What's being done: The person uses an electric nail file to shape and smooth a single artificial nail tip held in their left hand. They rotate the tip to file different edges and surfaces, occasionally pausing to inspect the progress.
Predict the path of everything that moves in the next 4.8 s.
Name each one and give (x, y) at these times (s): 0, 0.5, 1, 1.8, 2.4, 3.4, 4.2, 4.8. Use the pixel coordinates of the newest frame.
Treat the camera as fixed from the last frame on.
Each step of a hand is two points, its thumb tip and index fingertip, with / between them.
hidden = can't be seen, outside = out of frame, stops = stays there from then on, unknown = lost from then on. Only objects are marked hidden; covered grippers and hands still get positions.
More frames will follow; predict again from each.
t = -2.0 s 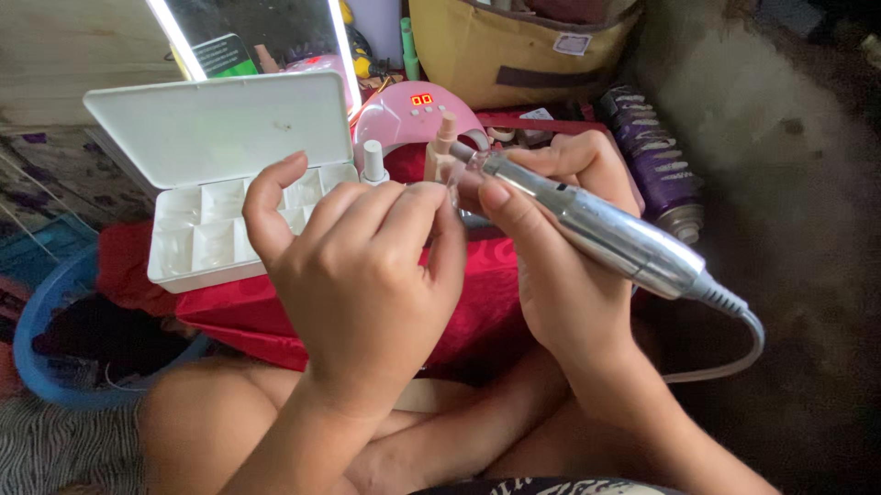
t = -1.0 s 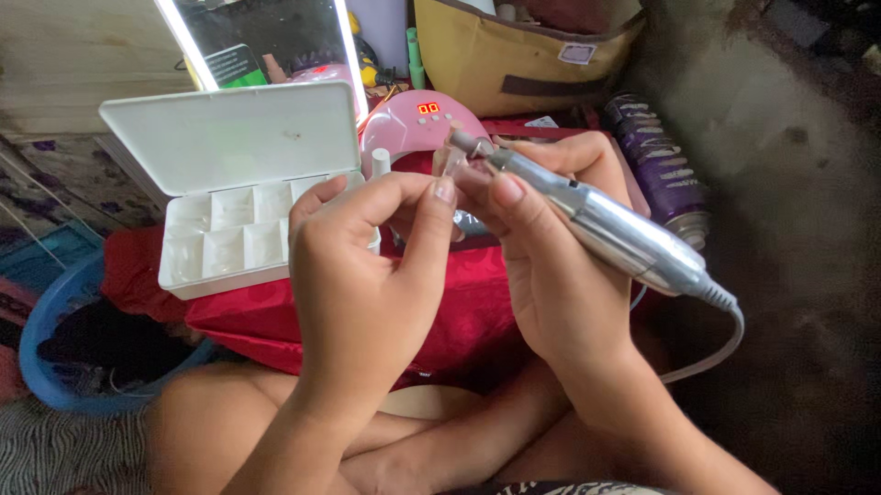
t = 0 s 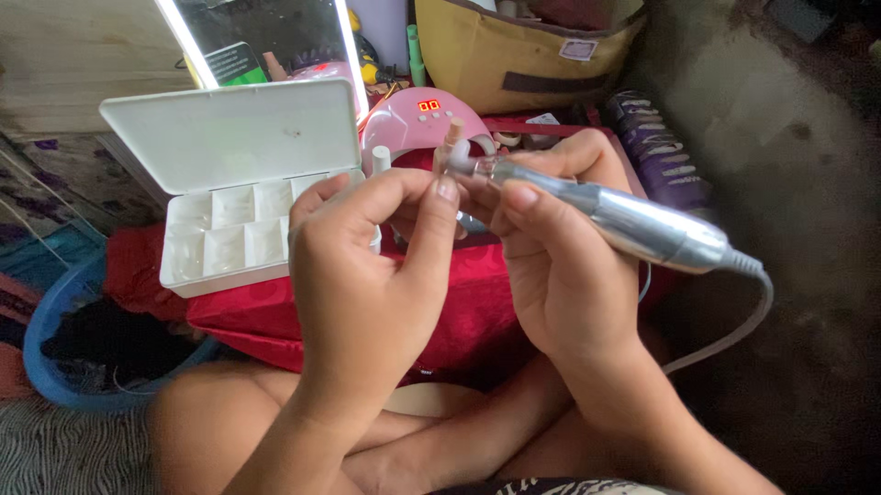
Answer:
left hand: (450, 189)/(445, 209) (447, 181)/(467, 195) (447, 181)/(473, 192) (447, 185)/(478, 191) (439, 186)/(470, 204) (436, 185)/(468, 202) (423, 175)/(449, 185) (428, 183)/(460, 197)
right hand: (525, 184)/(539, 175) (534, 180)/(544, 169) (528, 181)/(538, 175) (532, 181)/(538, 175) (536, 182)/(546, 168) (531, 181)/(533, 178) (530, 184)/(535, 183) (555, 177)/(551, 169)

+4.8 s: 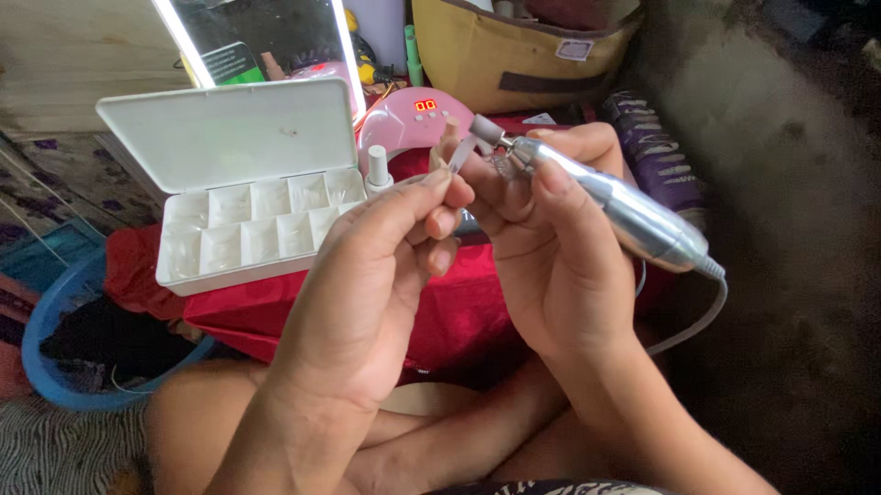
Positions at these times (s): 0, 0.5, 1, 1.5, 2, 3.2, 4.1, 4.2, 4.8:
silver electric nail file: (607, 197) (598, 209) (606, 212) (600, 221) (617, 214) (611, 231) (627, 209) (626, 222) (631, 203)
left hand: (428, 181)/(459, 195) (424, 183)/(438, 183) (435, 186)/(464, 208) (433, 187)/(465, 203) (444, 189)/(477, 206) (442, 194)/(475, 216) (454, 194)/(467, 203) (454, 193)/(463, 202) (453, 186)/(445, 206)
right hand: (554, 175)/(551, 167) (535, 191)/(546, 174) (547, 186)/(557, 168) (526, 197)/(542, 185) (554, 182)/(565, 169) (530, 199)/(556, 181) (543, 180)/(569, 162) (540, 184)/(567, 166) (543, 174)/(566, 160)

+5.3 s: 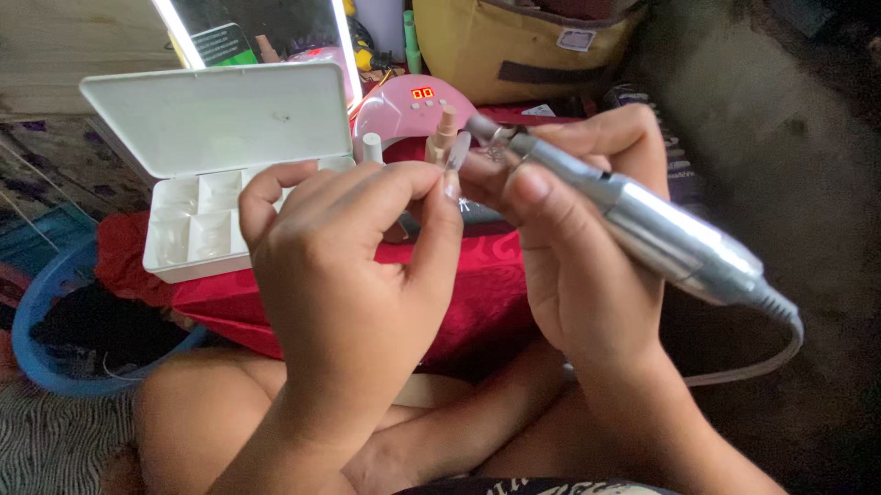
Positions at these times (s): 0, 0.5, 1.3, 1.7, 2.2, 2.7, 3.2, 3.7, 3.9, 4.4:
silver electric nail file: (632, 209) (635, 220) (627, 225) (628, 224) (620, 231) (619, 224) (624, 173) (624, 154) (659, 162) (648, 192)
clear artificial nail tip: (458, 153) (459, 156) (463, 159) (463, 169) (464, 155) (457, 155) (473, 157) (482, 163) (466, 151) (466, 153)
left hand: (448, 180)/(440, 192) (454, 175)/(445, 197) (452, 182)/(444, 201) (451, 178)/(439, 194) (449, 184)/(437, 200) (444, 184)/(435, 205) (457, 185)/(448, 197) (484, 192)/(491, 204) (459, 181)/(465, 200) (467, 178)/(457, 196)
right hand: (531, 172)/(560, 154) (523, 188)/(562, 158) (519, 193)/(557, 174) (512, 194)/(554, 181) (508, 195)/(553, 183) (511, 197)/(551, 181) (530, 138)/(539, 99) (541, 124)/(531, 84) (605, 116)/(558, 96) (548, 172)/(573, 163)

